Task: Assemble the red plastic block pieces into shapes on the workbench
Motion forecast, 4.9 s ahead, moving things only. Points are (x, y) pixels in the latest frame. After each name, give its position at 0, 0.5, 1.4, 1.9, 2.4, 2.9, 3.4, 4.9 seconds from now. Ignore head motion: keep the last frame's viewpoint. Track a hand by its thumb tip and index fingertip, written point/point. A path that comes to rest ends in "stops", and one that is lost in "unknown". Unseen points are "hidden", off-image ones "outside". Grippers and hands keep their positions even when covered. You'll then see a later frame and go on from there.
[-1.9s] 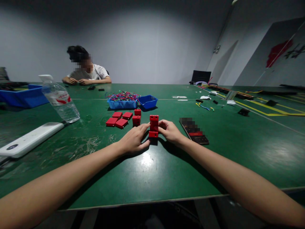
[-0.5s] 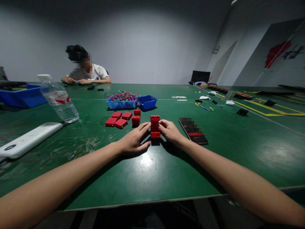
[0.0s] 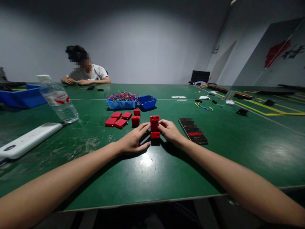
red U-shaped plastic base: (155, 128) (155, 127) (154, 127) (153, 127) (156, 122) (154, 125) (152, 124) (146, 131)
left hand: (148, 144)/(154, 123) (149, 143)/(154, 124) (148, 141)/(151, 124) (148, 141)/(151, 126) (148, 140)/(150, 128) (152, 141)/(151, 133) (149, 134)/(148, 126) (150, 141)/(144, 120)
right hand: (154, 125)/(155, 127) (155, 125)/(155, 127) (154, 127)/(154, 129) (154, 127)/(154, 129) (155, 122)/(157, 125) (153, 125)/(154, 124) (151, 126)/(150, 123) (150, 135)/(148, 128)

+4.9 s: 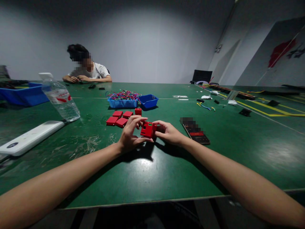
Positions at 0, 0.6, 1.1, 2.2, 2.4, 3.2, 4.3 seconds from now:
red U-shaped plastic base: (149, 130) (151, 123) (152, 123) (150, 129) (150, 129) (155, 126) (150, 124)
left hand: (153, 141)/(147, 119) (149, 129)/(147, 115) (147, 129)/(148, 123) (150, 135)/(149, 127) (150, 135)/(149, 126) (146, 130)/(147, 120) (149, 130)/(145, 118)
right hand: (152, 135)/(150, 127) (155, 127)/(157, 118) (159, 128)/(159, 118) (151, 136)/(152, 124) (150, 137)/(151, 125) (162, 129)/(159, 123) (159, 131)/(156, 119)

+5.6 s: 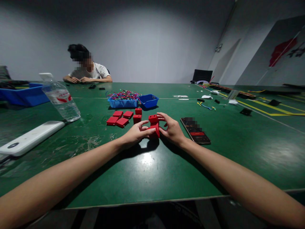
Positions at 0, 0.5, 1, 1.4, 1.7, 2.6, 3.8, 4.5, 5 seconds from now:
red U-shaped plastic base: (154, 126) (152, 124) (156, 124) (156, 124) (155, 124) (155, 124) (153, 120) (156, 119) (155, 120)
left hand: (156, 130)/(153, 122) (155, 125)/(156, 120) (156, 120)/(157, 114) (156, 121)/(156, 114) (156, 121)/(156, 114) (155, 120)/(157, 115) (152, 116)/(147, 120) (152, 115)/(151, 117) (150, 114)/(150, 121)
right hand: (158, 128)/(155, 114) (153, 122)/(152, 121) (153, 119)/(150, 120) (155, 121)/(153, 121) (154, 121)/(153, 121) (155, 123)/(152, 121) (158, 116)/(155, 117) (166, 109)/(158, 119) (165, 112)/(157, 120)

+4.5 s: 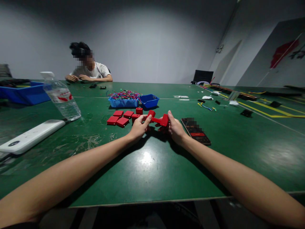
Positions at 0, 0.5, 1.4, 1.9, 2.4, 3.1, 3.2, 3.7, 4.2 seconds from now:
red U-shaped plastic base: (157, 120) (157, 120) (151, 123) (151, 123) (150, 124) (156, 118) (158, 119) (161, 122) (161, 122)
left hand: (153, 115)/(152, 117) (151, 114)/(152, 122) (151, 113)/(155, 124) (151, 118)/(149, 109) (152, 118)/(152, 115) (151, 119)/(155, 118) (153, 123)/(155, 124) (149, 122)/(144, 110) (146, 125)/(131, 129)
right hand: (168, 109)/(160, 119) (166, 113)/(158, 121) (151, 135)/(150, 123) (155, 134)/(150, 128) (151, 141)/(148, 131) (161, 116)/(158, 119) (163, 114)/(161, 119) stops

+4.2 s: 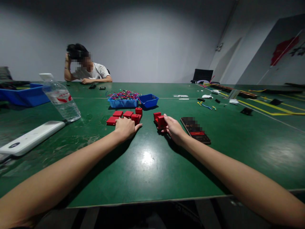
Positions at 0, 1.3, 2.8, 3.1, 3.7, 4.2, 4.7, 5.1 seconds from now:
red U-shaped plastic base: (160, 122) (157, 118) (154, 127) (156, 127) (152, 124) stops
flat red plastic block: (122, 123) (151, 127) (163, 125) (163, 125) (164, 120) stops
left hand: (145, 125)/(130, 129) (152, 132)/(156, 127) (157, 140)/(153, 114) (157, 141)/(155, 114) (154, 136)/(150, 114) stops
right hand: (163, 114)/(159, 119) (161, 115)/(160, 119) (161, 128)/(162, 121) (160, 129)/(162, 118) (162, 122)/(167, 115) (166, 124)/(165, 117) (165, 124)/(166, 117) (167, 122)/(168, 116)

